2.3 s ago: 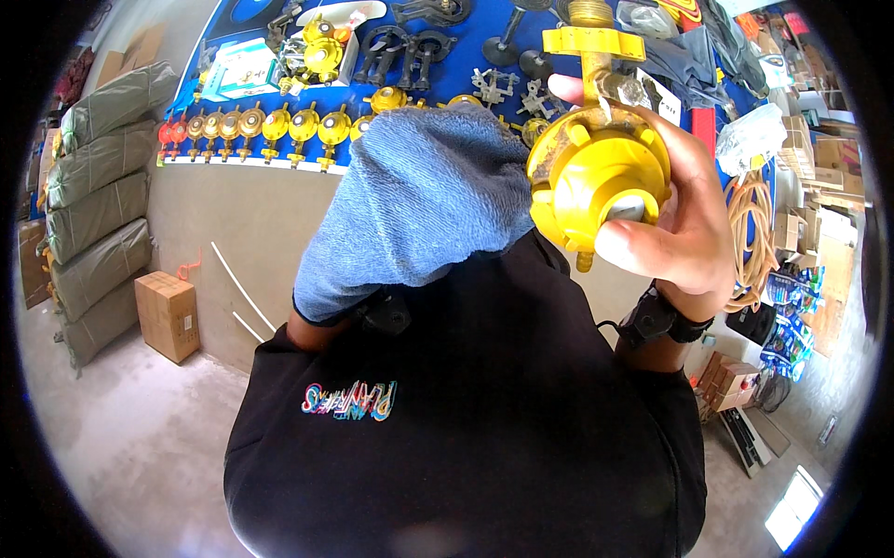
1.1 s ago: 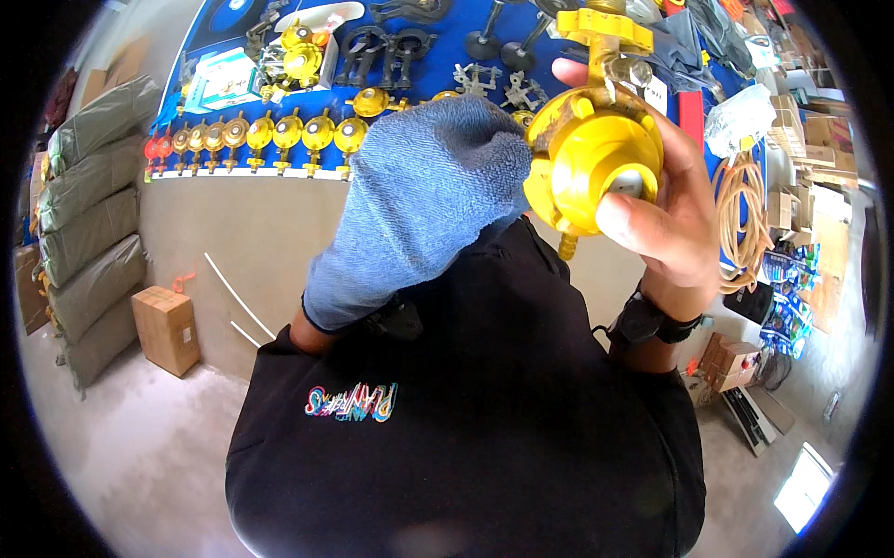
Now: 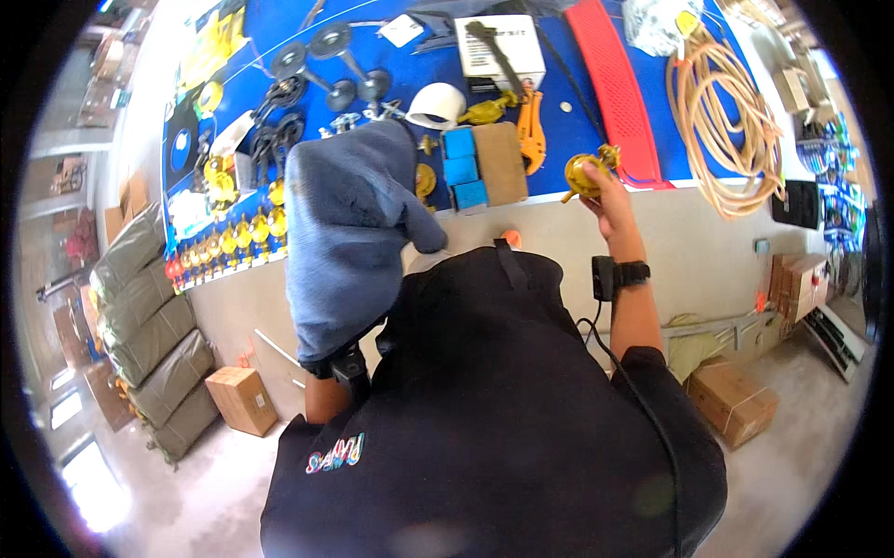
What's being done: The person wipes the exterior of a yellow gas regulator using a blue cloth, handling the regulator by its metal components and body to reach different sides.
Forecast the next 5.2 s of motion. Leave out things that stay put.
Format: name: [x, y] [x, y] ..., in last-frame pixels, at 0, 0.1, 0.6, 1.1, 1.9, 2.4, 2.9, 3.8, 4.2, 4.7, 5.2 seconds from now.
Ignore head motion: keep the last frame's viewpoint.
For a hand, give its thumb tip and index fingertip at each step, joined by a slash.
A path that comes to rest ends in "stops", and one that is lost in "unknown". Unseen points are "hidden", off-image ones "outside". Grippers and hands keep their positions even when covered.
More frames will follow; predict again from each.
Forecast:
yellow gas regulator: [585, 173] [584, 185] [561, 164] [565, 167] [565, 167] [565, 167] [565, 167] [572, 146] [519, 149] [353, 344] [327, 410]
blue cloth: [349, 230] [368, 215] [389, 243] [378, 262] [394, 352] [671, 391] [760, 339] [690, 276] [604, 251] [474, 367] [428, 446]
left hand: [358, 264]/[346, 244] [362, 273]/[349, 251] [371, 314]/[357, 285] [358, 326]/[350, 293] [412, 373]/[437, 356] [449, 288]/[467, 294] [583, 184]/[538, 161] [588, 166]/[562, 138] [570, 199]/[508, 92] [470, 360]/[254, 265] [431, 425]/[242, 358]
right hand: [584, 165]/[582, 163] [580, 177]/[581, 177] [557, 166]/[568, 155] [567, 163]/[581, 148] [483, 390]/[479, 355] [785, 442]/[787, 439] [802, 346]/[796, 331] [739, 272]/[736, 257] [667, 243]/[681, 218] [478, 319]/[424, 373] [450, 417]/[381, 463]

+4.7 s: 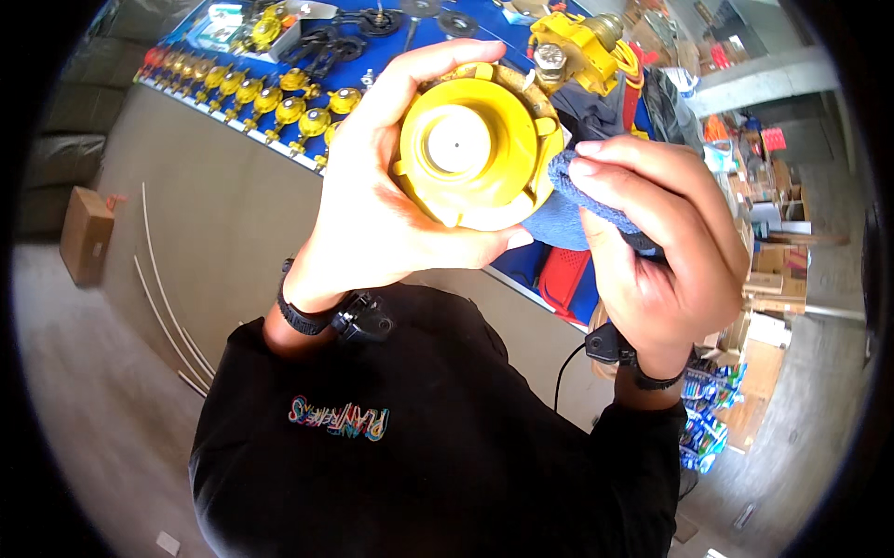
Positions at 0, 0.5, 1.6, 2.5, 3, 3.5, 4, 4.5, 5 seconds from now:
yellow gas regulator: [478, 146] [400, 167] [362, 163] [382, 136] [396, 177] [385, 174] [405, 189] [419, 187] [419, 188]
blue cloth: [580, 206] [513, 243] [472, 245] [454, 232] [463, 227] [461, 257] [458, 231] [491, 252] [490, 241]
left hand: [514, 238]/[492, 47] [446, 271]/[436, 56] [417, 207]/[336, 56] [427, 207]/[382, 44] [420, 263]/[436, 84] [434, 211]/[377, 67] [410, 276]/[458, 128] [425, 283]/[472, 130] [431, 281]/[472, 126]
right hand: [589, 188]/[595, 168] [530, 238]/[516, 204] [476, 209]/[575, 239] [470, 213]/[443, 167] [503, 245]/[484, 231] [479, 210]/[521, 174] [471, 279]/[450, 265] [494, 269]/[496, 219] [522, 261]/[502, 246]

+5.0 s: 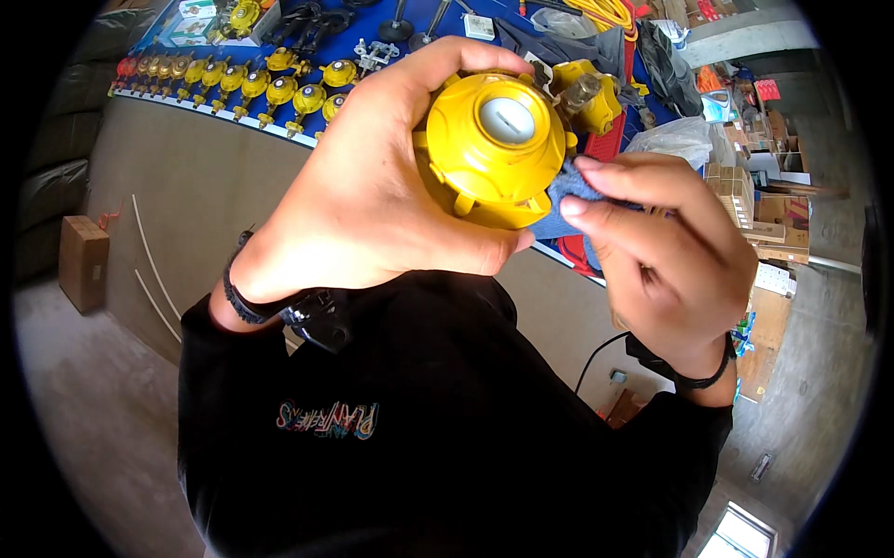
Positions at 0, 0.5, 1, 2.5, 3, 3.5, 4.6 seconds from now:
yellow gas regulator: [494, 144] [499, 156] [538, 177] [625, 244] [650, 234] [678, 234] [673, 233]
blue cloth: [567, 198] [581, 239] [618, 239] [528, 191] [574, 187] [704, 242] [707, 273]
left hand: [510, 244]/[542, 78] [514, 243]/[539, 64] [550, 272]/[561, 92] [644, 281]/[610, 204] [673, 269]/[632, 198] [695, 229]/[669, 203] [689, 217]/[667, 198]
right hand: [596, 217]/[588, 203] [615, 245]/[638, 241] [703, 218]/[696, 186] [566, 186]/[563, 184] [625, 175]/[619, 162] [707, 234]/[717, 219] [702, 267]/[715, 261]

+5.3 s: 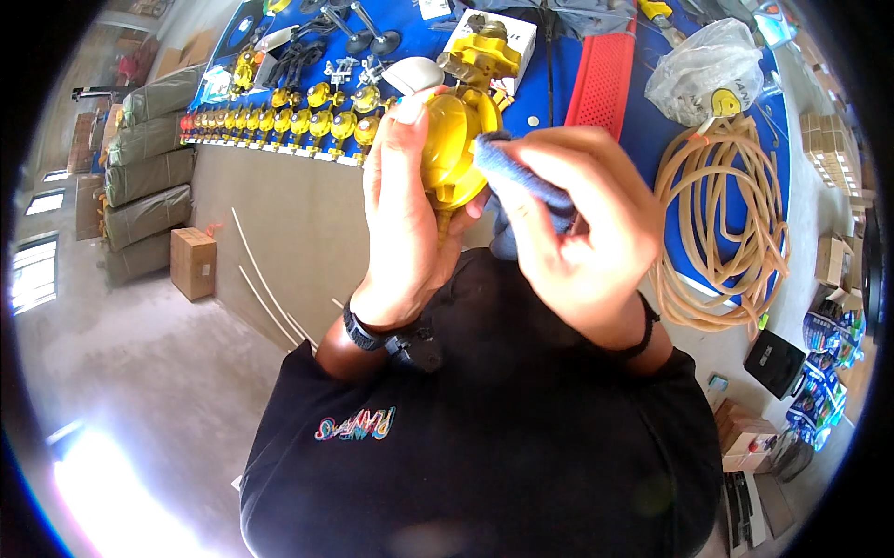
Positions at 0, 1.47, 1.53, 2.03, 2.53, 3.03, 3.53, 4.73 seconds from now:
yellow gas regulator: [453, 142] [470, 183] [466, 186] [454, 209] [439, 211] [450, 190] [406, 154] [333, 172]
blue cloth: [520, 188] [538, 216] [540, 214] [535, 215] [531, 249] [533, 250] [538, 170] [531, 176]
left hand: [398, 110]/[441, 95] [417, 140]/[475, 130] [421, 144]/[467, 121] [458, 219]/[444, 139] [424, 237]/[414, 130] [384, 166]/[428, 115] [345, 132]/[406, 105] [301, 160]/[336, 147]
right hand: [496, 189]/[500, 160] [538, 191]/[547, 162] [544, 186]/[547, 158] [548, 189]/[536, 165] [545, 232]/[537, 212] [536, 237]/[536, 210] [562, 126]/[560, 112] [569, 158]/[579, 153]

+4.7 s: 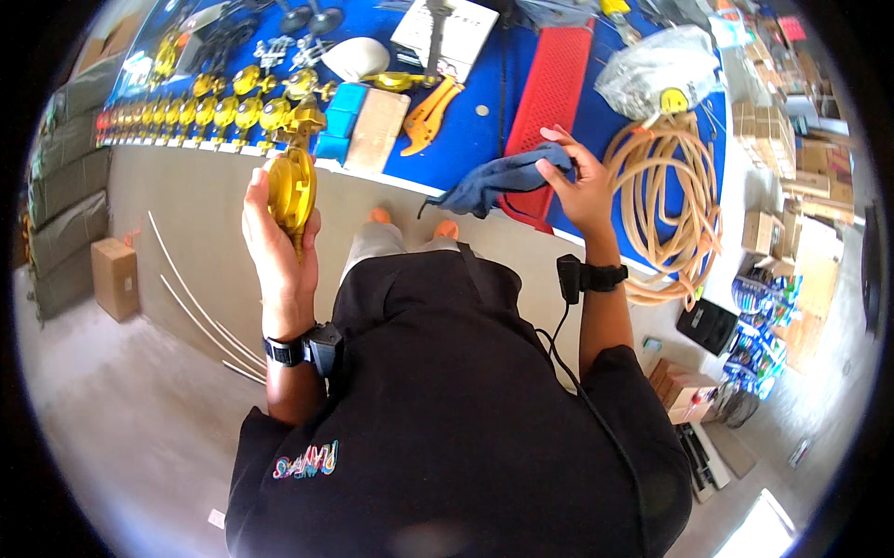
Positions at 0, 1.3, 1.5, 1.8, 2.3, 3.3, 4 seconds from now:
yellow gas regulator: [291, 186] [193, 236] [188, 228] [195, 216] [203, 206] [202, 218] [204, 208]
blue cloth: [500, 179] [285, 122] [284, 128] [300, 134] [314, 138] [348, 138] [338, 135]
left hand: [252, 174]/[291, 154] [165, 244]/[182, 220] [159, 237]/[176, 212] [163, 223]/[185, 195] [171, 211]/[195, 187] [172, 225]/[194, 203] [178, 210]/[197, 193]
right hand: [541, 162]/[550, 156] [293, 55]/[280, 68] [282, 81]/[274, 85] [292, 99]/[287, 93] [304, 103]/[304, 97] [381, 92]/[365, 86] [378, 94]/[383, 84]

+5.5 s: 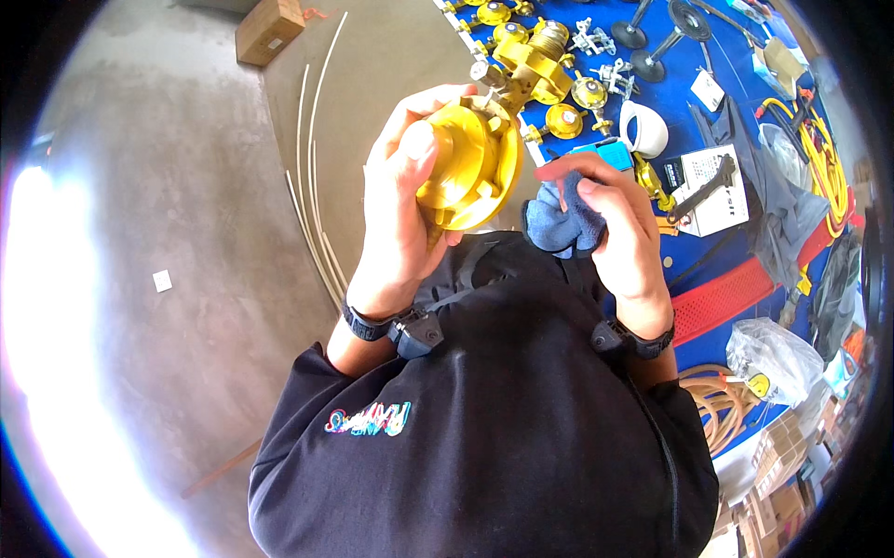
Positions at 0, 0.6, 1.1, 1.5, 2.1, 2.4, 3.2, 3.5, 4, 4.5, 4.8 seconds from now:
yellow gas regulator: [468, 158] [481, 177] [482, 173] [488, 180] [494, 183] [495, 187] [499, 175] [501, 182] [495, 178] [513, 199] [515, 196]
blue cloth: [563, 218] [585, 193] [584, 215] [588, 195] [602, 229] [619, 240] [591, 226] [619, 206] [594, 224] [610, 235] [638, 243]
left hand: [409, 123]/[464, 93] [509, 183]/[465, 108] [509, 181]/[451, 103] [529, 206]/[460, 112] [497, 187]/[470, 110] [512, 194]/[479, 107] [558, 204]/[481, 95] [555, 216]/[487, 100] [535, 194]/[487, 106] [538, 195]/[515, 122] [546, 206]/[512, 112]
right hand: [580, 178]/[553, 173] [561, 180]/[582, 159] [560, 196]/[584, 162] [567, 176]/[625, 164] [579, 206]/[630, 189] [594, 230]/[630, 229] [576, 219]/[633, 238] [567, 190]/[645, 217] [580, 220]/[612, 213] [595, 235]/[678, 203] [605, 244]/[692, 242]

